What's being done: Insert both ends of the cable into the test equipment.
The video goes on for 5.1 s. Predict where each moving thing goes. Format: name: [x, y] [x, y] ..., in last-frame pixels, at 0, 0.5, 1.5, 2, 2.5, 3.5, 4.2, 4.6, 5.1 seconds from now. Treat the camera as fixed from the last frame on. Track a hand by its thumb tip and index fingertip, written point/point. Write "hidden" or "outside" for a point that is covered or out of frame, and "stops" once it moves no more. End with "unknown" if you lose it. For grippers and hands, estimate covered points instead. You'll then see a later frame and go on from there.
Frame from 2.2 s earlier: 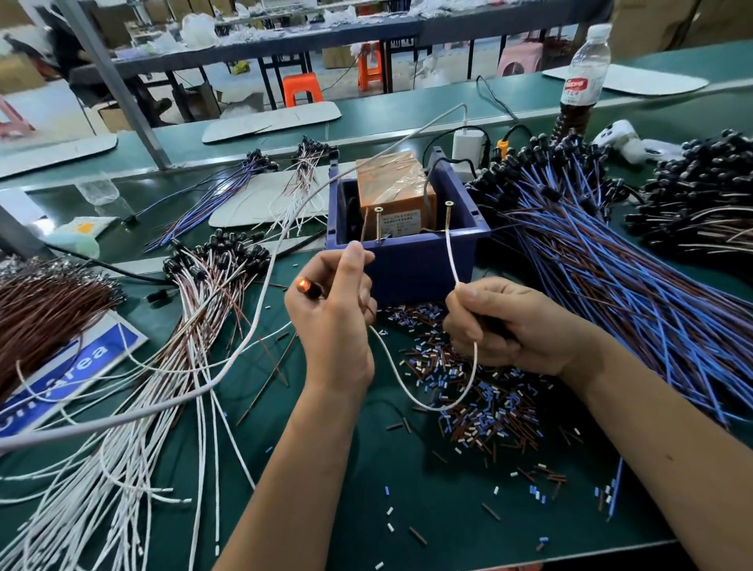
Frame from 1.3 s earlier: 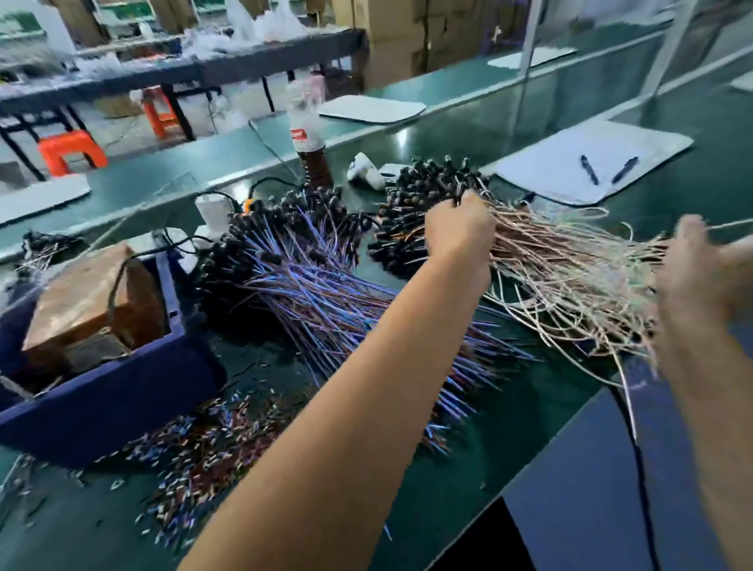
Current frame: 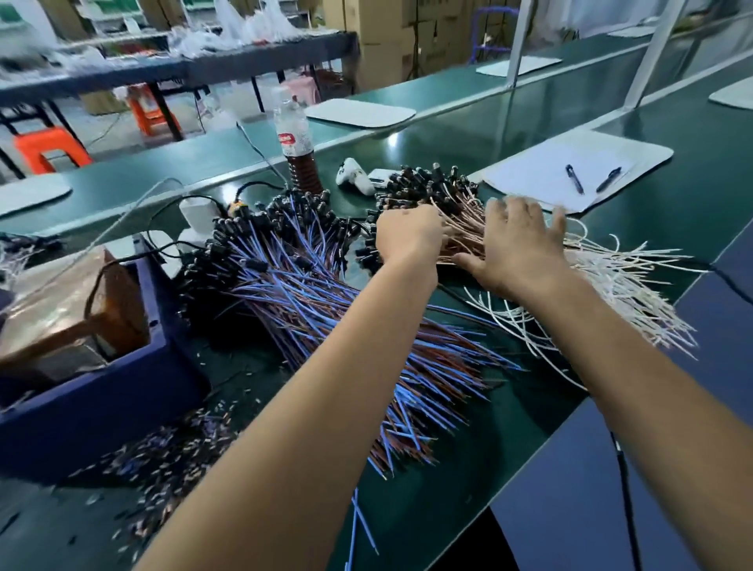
white and brown cable with black indicator lamp: hidden hidden hidden outside outside [122, 426] [130, 438] [114, 435] [72, 437]
left hand: [430, 225]/[443, 223] [132, 428]/[143, 445] outside outside outside [95, 453]/[96, 450] [108, 456]/[107, 468] [73, 461]/[83, 464] [18, 465]/[30, 471]
right hand: [452, 254]/[497, 205] [136, 451]/[171, 454] outside outside outside [123, 417]/[128, 416] [140, 424]/[143, 433] [195, 402]/[173, 366] [228, 391]/[201, 392]

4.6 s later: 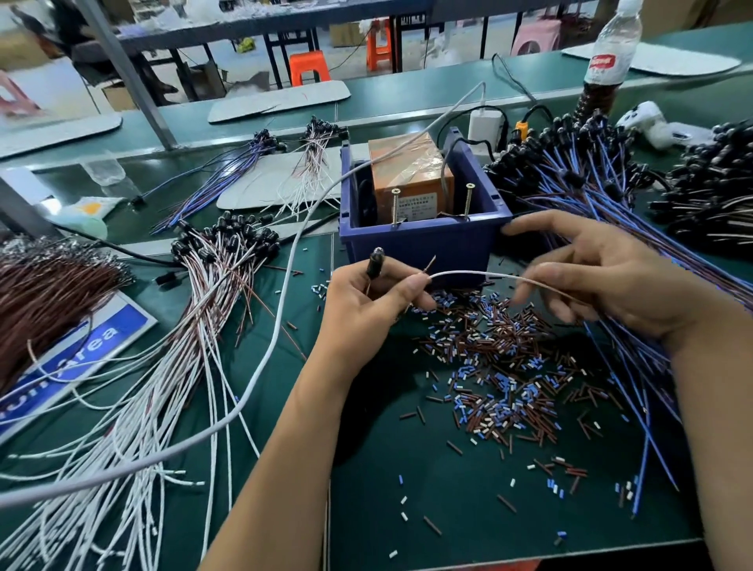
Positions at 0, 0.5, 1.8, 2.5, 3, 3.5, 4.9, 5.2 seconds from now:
white and brown cable with black indicator lamp: [453, 273] [443, 258] [425, 414] [443, 373] [433, 346] [440, 347] outside outside
left hand: [418, 281]/[421, 287] [406, 262]/[415, 270] [429, 267]/[431, 281] [420, 264]/[413, 265] [378, 246]/[384, 258] [381, 238]/[389, 247] outside outside
right hand: [542, 271]/[511, 237] [594, 269]/[538, 266] [460, 325]/[512, 367] [478, 248]/[457, 272] [507, 222]/[490, 234] [493, 228]/[483, 256] outside outside

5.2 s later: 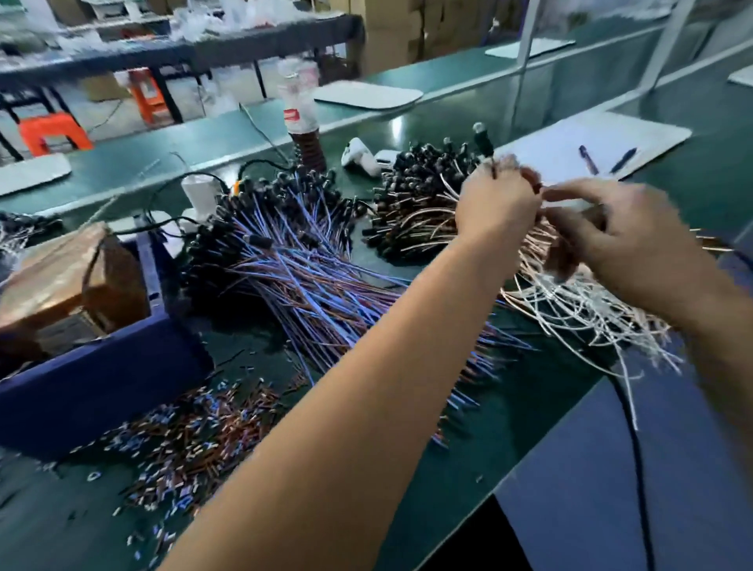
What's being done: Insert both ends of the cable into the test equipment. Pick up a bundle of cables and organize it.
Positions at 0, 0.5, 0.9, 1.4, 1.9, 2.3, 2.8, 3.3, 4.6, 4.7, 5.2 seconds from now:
white and brown cable with black indicator lamp: [541, 200] [503, 202] hidden hidden hidden hidden hidden hidden hidden hidden hidden
white and brown cable with black indicator lamp: hidden hidden hidden hidden outside outside outside outside [66, 424] [82, 439] [118, 444]
left hand: [497, 165]/[523, 190] [485, 193]/[486, 192] [302, 411]/[321, 422] outside outside outside outside outside [16, 458]/outside outside [8, 433]/[12, 456]
right hand: [539, 209]/[529, 201] [516, 202]/[526, 212] [296, 289]/[317, 258] outside outside outside outside outside [52, 401]/[70, 410] [84, 416]/[102, 415] [149, 413]/[146, 409]

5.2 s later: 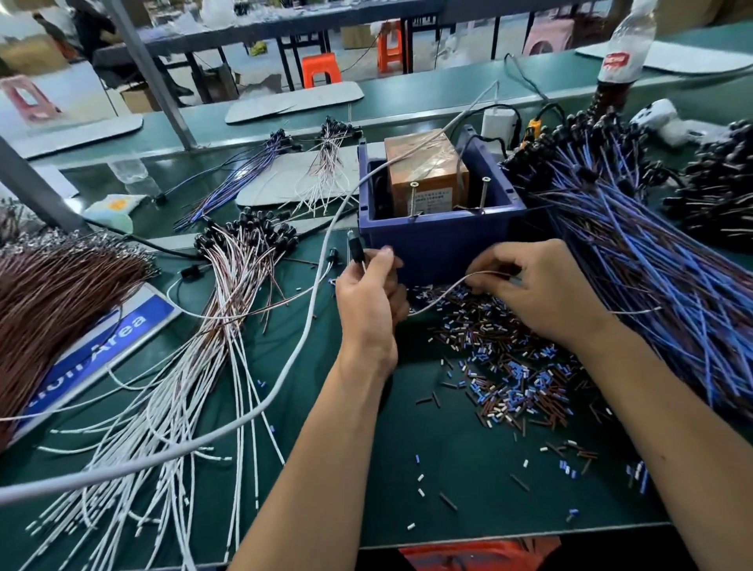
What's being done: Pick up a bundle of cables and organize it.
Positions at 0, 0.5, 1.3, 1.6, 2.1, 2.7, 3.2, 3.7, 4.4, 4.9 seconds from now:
white and brown cable with black indicator lamp: [445, 293] [461, 283] [463, 270] [459, 251] [462, 269] [440, 315] [444, 305] [439, 286] [449, 280] [659, 227]
left hand: [385, 255]/[393, 270] [458, 293]/[454, 291] [437, 279]/[437, 293] [418, 267]/[422, 286] [420, 260]/[423, 263] [429, 254]/[449, 257] [422, 248]/[437, 252] [384, 225]/[393, 240] [396, 219]/[408, 221] [621, 132]/[637, 153]
right hand: [468, 281]/[468, 278] [465, 274]/[472, 286] [493, 245]/[496, 272] [535, 263]/[516, 247] [574, 220]/[566, 268] [473, 309]/[457, 329] [491, 269]/[468, 286] [498, 252]/[475, 266] [493, 255]/[474, 269] outside

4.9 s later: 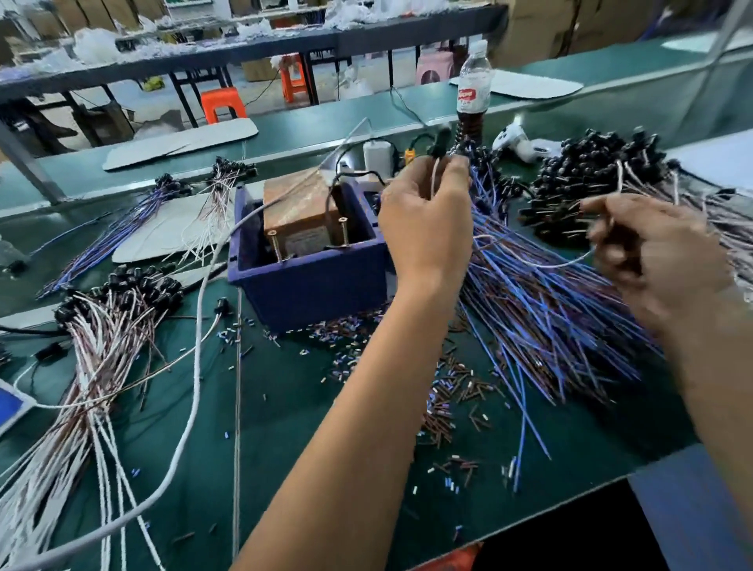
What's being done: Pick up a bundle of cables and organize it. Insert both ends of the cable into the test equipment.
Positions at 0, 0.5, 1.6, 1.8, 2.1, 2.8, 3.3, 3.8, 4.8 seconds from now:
white and brown cable with black indicator lamp: [500, 245] [699, 219] [741, 194] hidden hidden hidden hidden hidden hidden
left hand: [448, 169]/[465, 186] [672, 195]/[684, 205] [704, 172]/[701, 173] [679, 196]/[672, 197] [666, 199]/[670, 199] [681, 171]/[681, 164] [679, 189]/[659, 200] [665, 182]/[667, 181] [517, 161]/[501, 213]
right hand: [605, 204]/[584, 212] outside outside [713, 233]/[748, 212] [683, 210]/[708, 233] [711, 223]/[698, 234] [718, 241]/[752, 243] outside [508, 225]/[518, 233]

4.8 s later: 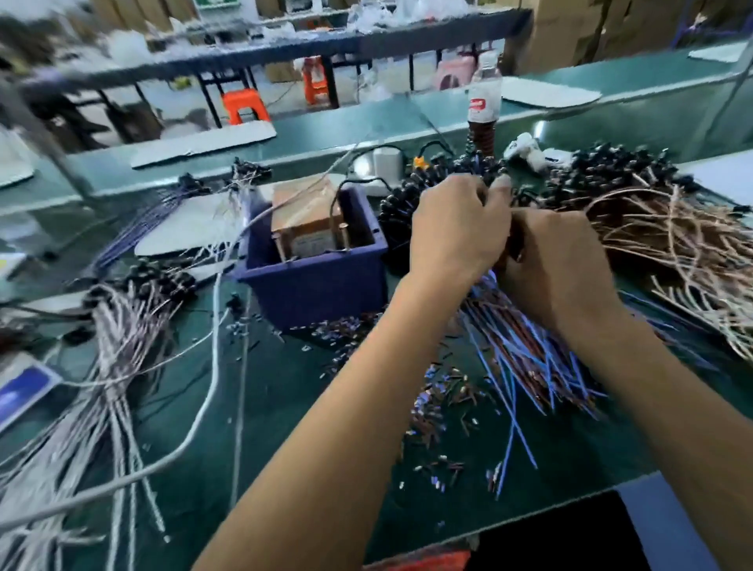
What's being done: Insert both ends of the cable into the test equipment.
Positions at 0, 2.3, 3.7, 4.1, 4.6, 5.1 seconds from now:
white and brown cable with black indicator lamp: [118, 379] [202, 293] [275, 298] [289, 284] [296, 341] [295, 323]
left hand: [500, 177]/[482, 226] [137, 216]/[139, 247] [274, 308]/[268, 314] [289, 308]/[297, 314] [289, 308]/[312, 315] [292, 314]/[315, 295]
right hand: [490, 238]/[501, 246] [308, 258]/[318, 271] [415, 256]/[395, 266] [428, 238]/[402, 253] [330, 313]/[366, 352] [349, 292]/[355, 335]

